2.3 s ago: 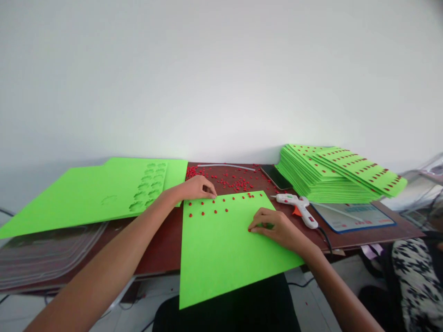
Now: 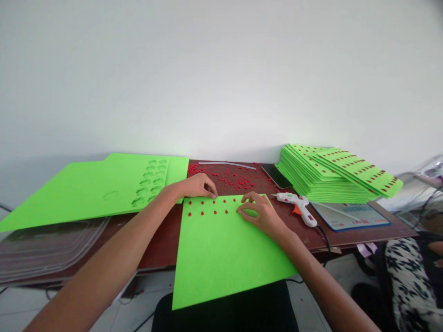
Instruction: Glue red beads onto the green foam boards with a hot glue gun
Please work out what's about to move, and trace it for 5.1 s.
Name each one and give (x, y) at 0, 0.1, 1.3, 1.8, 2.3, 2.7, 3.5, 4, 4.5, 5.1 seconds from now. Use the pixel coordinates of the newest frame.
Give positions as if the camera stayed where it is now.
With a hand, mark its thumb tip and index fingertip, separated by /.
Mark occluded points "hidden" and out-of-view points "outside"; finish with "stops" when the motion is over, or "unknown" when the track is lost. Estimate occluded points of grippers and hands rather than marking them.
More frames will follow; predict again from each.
small red bead: hidden hidden (261, 219) (262, 216) (263, 216) (263, 215) (264, 219) (272, 211) (266, 212) (267, 213)
left hand: (216, 199)/(216, 197) (216, 199)/(216, 197) (215, 199)/(216, 197) (215, 198)/(216, 197) (215, 198)/(216, 197) (215, 198)/(216, 197) (216, 198)/(215, 197) (226, 202)/(228, 200) stops
right hand: (242, 212)/(238, 212) (242, 212)/(238, 211) (262, 217)/(260, 217) (264, 219)/(262, 216) (265, 216)/(264, 217) (267, 217)/(264, 214) (267, 222)/(264, 218) (273, 213)/(270, 211) (269, 213)/(265, 210) (272, 213)/(268, 213)

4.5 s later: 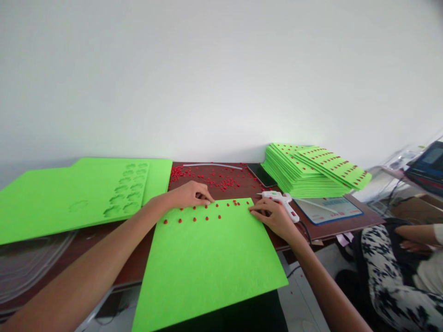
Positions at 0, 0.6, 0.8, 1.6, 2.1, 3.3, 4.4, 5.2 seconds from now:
small red bead: hidden hidden hidden hidden hidden (245, 230) (239, 214) (240, 212)
right hand: (253, 212)/(250, 210) (255, 212)/(253, 212) (256, 212)/(253, 212) (256, 213)/(253, 213) (256, 212)/(252, 213) (248, 229)/(246, 228) (242, 214)/(240, 212) (244, 212)/(242, 214)

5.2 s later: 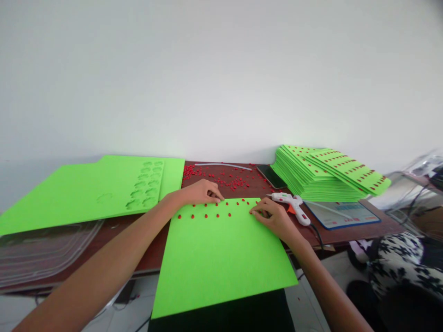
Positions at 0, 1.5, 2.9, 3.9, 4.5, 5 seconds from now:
small red bead: (248, 204) (251, 225) (240, 214) stops
right hand: (254, 213)/(252, 214) (255, 227)/(251, 223) (246, 214)/(240, 214) stops

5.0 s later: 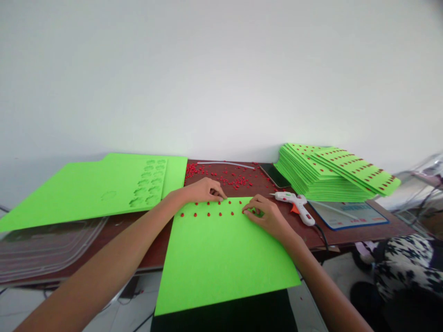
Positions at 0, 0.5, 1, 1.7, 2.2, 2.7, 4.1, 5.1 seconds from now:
right hand: (247, 212)/(244, 213) (246, 212)/(243, 212) (248, 211)/(244, 213) (252, 208)/(249, 211) (248, 213)/(244, 214) (247, 214)/(243, 212) (263, 197)/(265, 194) (263, 198)/(263, 201)

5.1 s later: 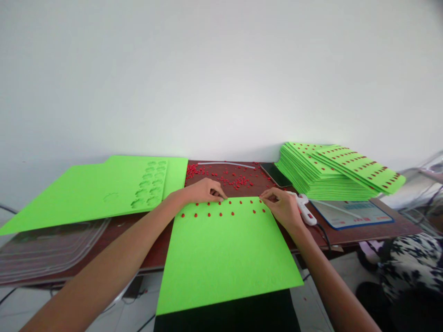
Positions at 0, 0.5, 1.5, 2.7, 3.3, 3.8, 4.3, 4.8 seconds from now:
white hot glue gun: (300, 202) (300, 202) (300, 202) hidden (275, 207) (274, 207) (273, 207) (291, 201)
right hand: (263, 198)/(263, 201) (265, 191)/(259, 185) (254, 214)/(248, 212) unknown

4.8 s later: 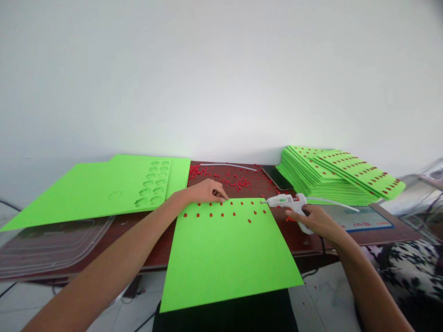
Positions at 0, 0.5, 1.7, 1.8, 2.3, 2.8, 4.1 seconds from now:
white hot glue gun: (292, 204) (302, 206) stops
small red bead: (249, 220) (249, 220) (249, 221) (249, 221) (245, 213) stops
right hand: (286, 212)/(302, 222) (294, 202)/(304, 212) (252, 221)/(249, 220) (252, 220)/(249, 219) (249, 214)/(246, 212) (250, 215)/(247, 217) (248, 215)/(246, 216)

